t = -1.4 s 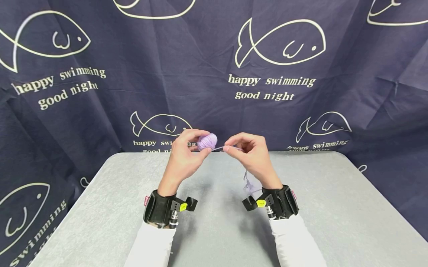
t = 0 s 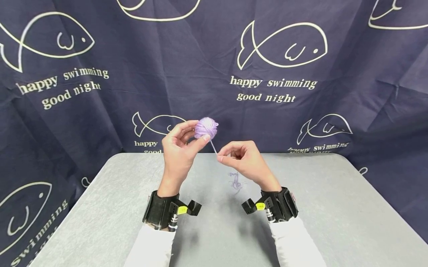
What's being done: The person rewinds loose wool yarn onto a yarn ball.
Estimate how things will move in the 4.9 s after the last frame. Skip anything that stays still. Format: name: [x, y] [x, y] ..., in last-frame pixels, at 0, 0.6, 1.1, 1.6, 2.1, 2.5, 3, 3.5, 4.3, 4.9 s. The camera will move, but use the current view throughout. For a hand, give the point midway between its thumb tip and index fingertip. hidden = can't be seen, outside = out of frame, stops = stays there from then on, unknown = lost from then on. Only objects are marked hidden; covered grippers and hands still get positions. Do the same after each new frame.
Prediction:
lavender yarn ball: [206, 129] [212, 156] [221, 163] [209, 135] [200, 134] [203, 146] [212, 175] [214, 159] [192, 129] [201, 142]
left hand: [202, 131] [210, 158] [217, 164] [201, 137] [197, 134] [201, 148] [212, 176] [208, 159] [186, 131] [201, 144]
right hand: [216, 159] [231, 147] [235, 141] [217, 157] [214, 163] [230, 147] [249, 133] [238, 138] [219, 162] [223, 160]

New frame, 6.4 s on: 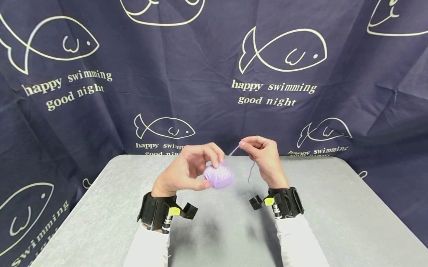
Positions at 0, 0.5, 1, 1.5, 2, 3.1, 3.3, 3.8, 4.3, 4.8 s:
lavender yarn ball: [219, 176] [195, 135] [188, 130] [203, 144] [212, 167] [213, 175] [209, 162] [199, 139] [208, 146] [220, 169]
left hand: [212, 179] [186, 141] [185, 133] [203, 148] [211, 172] [208, 176] [201, 164] [194, 144] [207, 150] [219, 174]
right hand: [238, 143] [223, 161] [219, 174] [231, 157] [250, 140] [239, 140] [230, 148] [214, 178] [223, 166] [245, 141]

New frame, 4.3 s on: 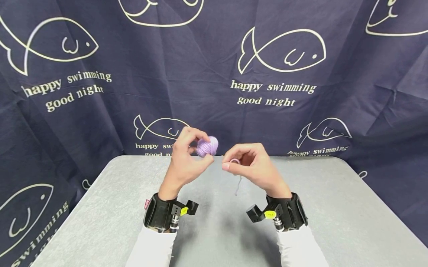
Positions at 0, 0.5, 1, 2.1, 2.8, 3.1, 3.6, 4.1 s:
lavender yarn ball: [207, 147] [219, 170] [224, 178] [200, 134] [223, 162] [225, 162] [221, 147] [218, 148]
left hand: [207, 150] [219, 174] [219, 180] [198, 138] [220, 163] [221, 162] [215, 145] [214, 146]
right hand: [222, 166] [244, 141] [239, 141] [214, 162] [231, 150] [230, 151] [227, 149] [224, 156]

